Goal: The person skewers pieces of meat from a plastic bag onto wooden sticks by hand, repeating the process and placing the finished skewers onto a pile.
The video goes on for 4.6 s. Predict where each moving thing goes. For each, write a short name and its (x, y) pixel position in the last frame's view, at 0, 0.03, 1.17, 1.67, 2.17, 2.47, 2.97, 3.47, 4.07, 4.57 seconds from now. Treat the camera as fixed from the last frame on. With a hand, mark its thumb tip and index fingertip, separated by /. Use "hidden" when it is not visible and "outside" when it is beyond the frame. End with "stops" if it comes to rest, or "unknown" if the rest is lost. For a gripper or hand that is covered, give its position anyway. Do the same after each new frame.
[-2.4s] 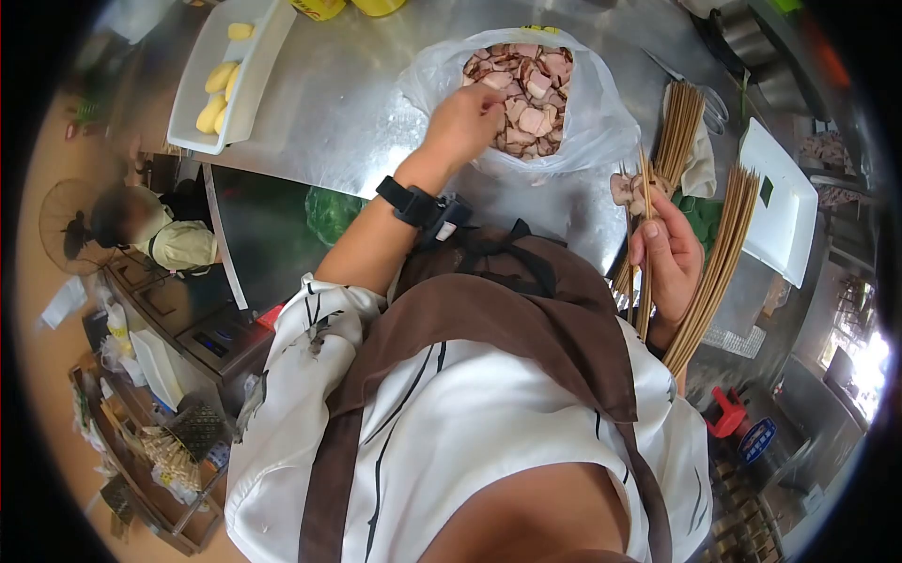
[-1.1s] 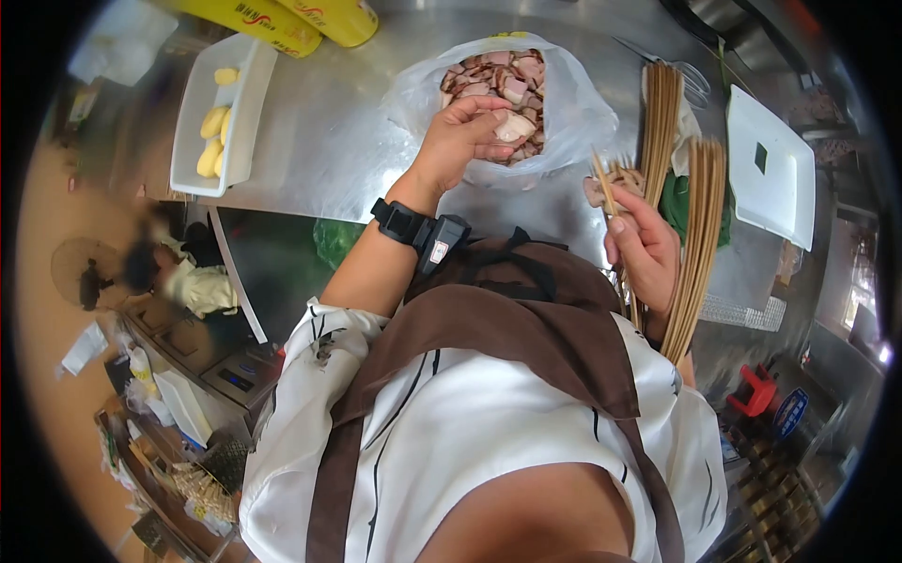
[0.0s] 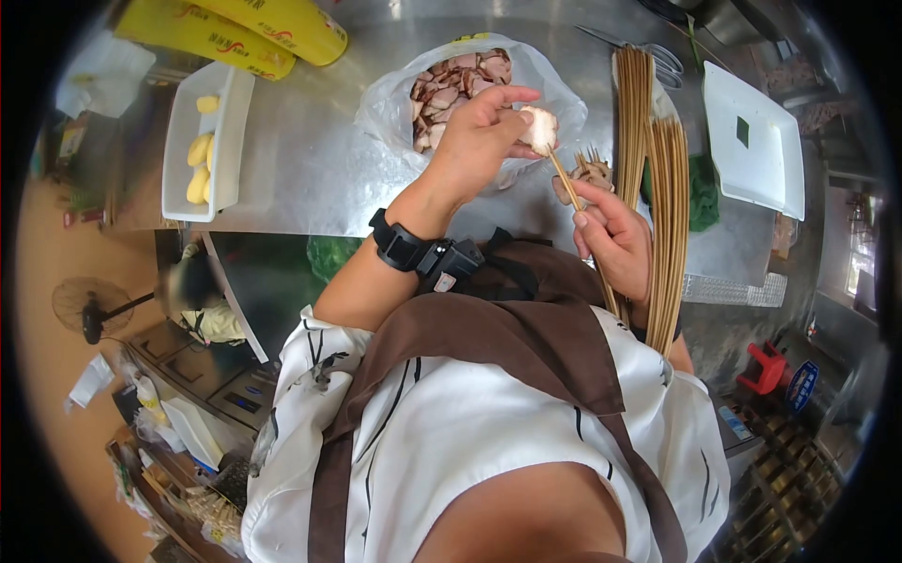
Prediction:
pale fatty meat slice: (538, 129) (538, 129) (563, 140) (566, 146) (565, 145) (568, 148) (586, 177) (583, 183) (589, 179) hidden
pair of wooden skewers: (584, 225) (583, 225) (590, 226) (591, 228) (591, 229) (591, 230) (597, 241) (597, 243) hidden hidden
bunch of meat-tipped skewers: (586, 186) (586, 185) (590, 181) (592, 179) (591, 181) (590, 182) (607, 184) (611, 178) (595, 187) (592, 184)
left hand: (529, 114)/(538, 99) (529, 113)/(538, 98) (556, 127)/(564, 122) (558, 134)/(570, 132) (552, 135)/(569, 122) (562, 140)/(571, 125) (587, 174)/(597, 153) (580, 176)/(585, 158) (571, 150)/(568, 121) (639, 170)/(632, 165)

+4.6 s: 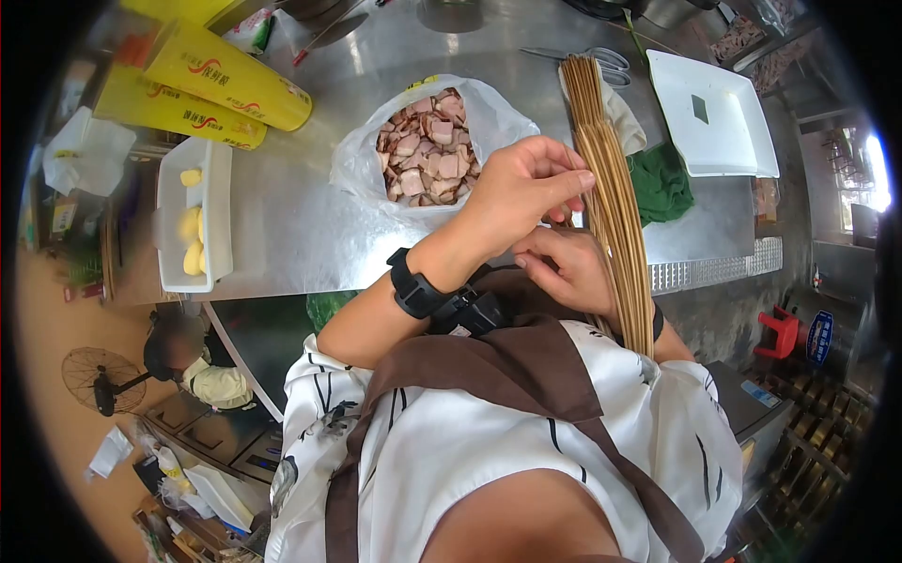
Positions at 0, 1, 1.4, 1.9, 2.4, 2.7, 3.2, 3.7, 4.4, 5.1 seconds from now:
pink meat slice: hidden hidden hidden (429, 154) (480, 163) (499, 164) (507, 165) (521, 175) stops
bundle of bare wooden skewers: (623, 236) (638, 227) (638, 226) (638, 228) (640, 236) stops
left hand: (585, 176)/(581, 172) (501, 195)/(499, 176) (439, 173)/(443, 156) (426, 156)/(431, 152) (469, 159)/(475, 150) (488, 163)/(491, 149) (496, 164)/(499, 147) (509, 183)/(513, 162) (502, 159)/(513, 150) (505, 160)/(515, 148)
right hand: (527, 259)/(526, 253) (548, 239)/(537, 214) (545, 239)/(532, 204) (546, 239)/(530, 207) (543, 246)/(528, 216) (548, 243)/(529, 218) (553, 238)/(537, 203) stops

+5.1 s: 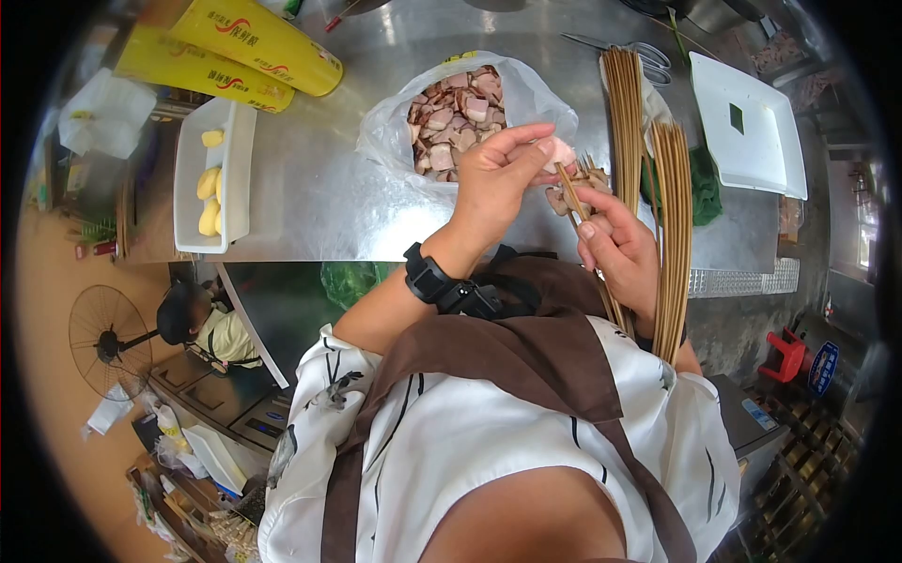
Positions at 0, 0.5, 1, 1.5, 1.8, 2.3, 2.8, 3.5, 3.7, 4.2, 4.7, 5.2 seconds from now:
pink meat slice: (558, 153) (559, 156) (565, 163) (572, 176) (579, 189) (577, 195) (586, 191) hidden hidden hidden hidden hidden
pair of wooden skewers: hidden hidden hidden hidden hidden hidden hidden (614, 242) (582, 239) (584, 222) (577, 229) (576, 240)
bunch of meat-tipped skewers: (582, 193) (584, 191) (586, 189) (596, 189) (597, 186) (606, 183) (598, 194) (599, 196) (584, 189) (577, 185) (576, 187) (579, 195)
left hand: (545, 144)/(555, 133) (543, 144)/(555, 131) (548, 147)/(563, 144) (561, 160)/(574, 161) (569, 174)/(580, 175) (568, 178)/(573, 173) (579, 161)/(560, 128) (586, 169)/(585, 147) (554, 183)/(557, 158) (441, 164)/(446, 138) (427, 155)/(433, 139) (499, 129)/(510, 123)

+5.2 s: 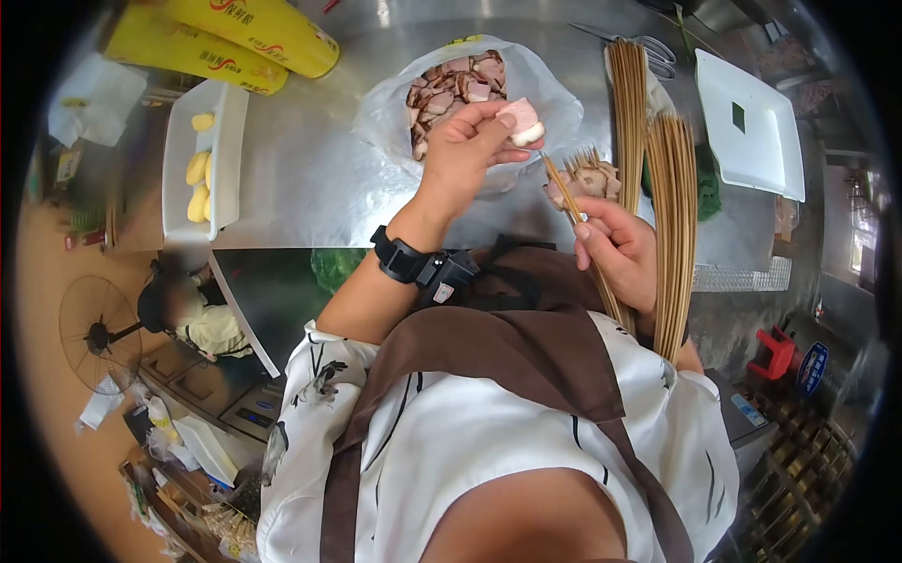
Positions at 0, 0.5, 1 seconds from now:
pink meat slice with white fat edge: (521, 121) (543, 135) (537, 126)
left hand: (507, 115)/(518, 109) (534, 131)/(540, 119) (538, 131)/(536, 109)

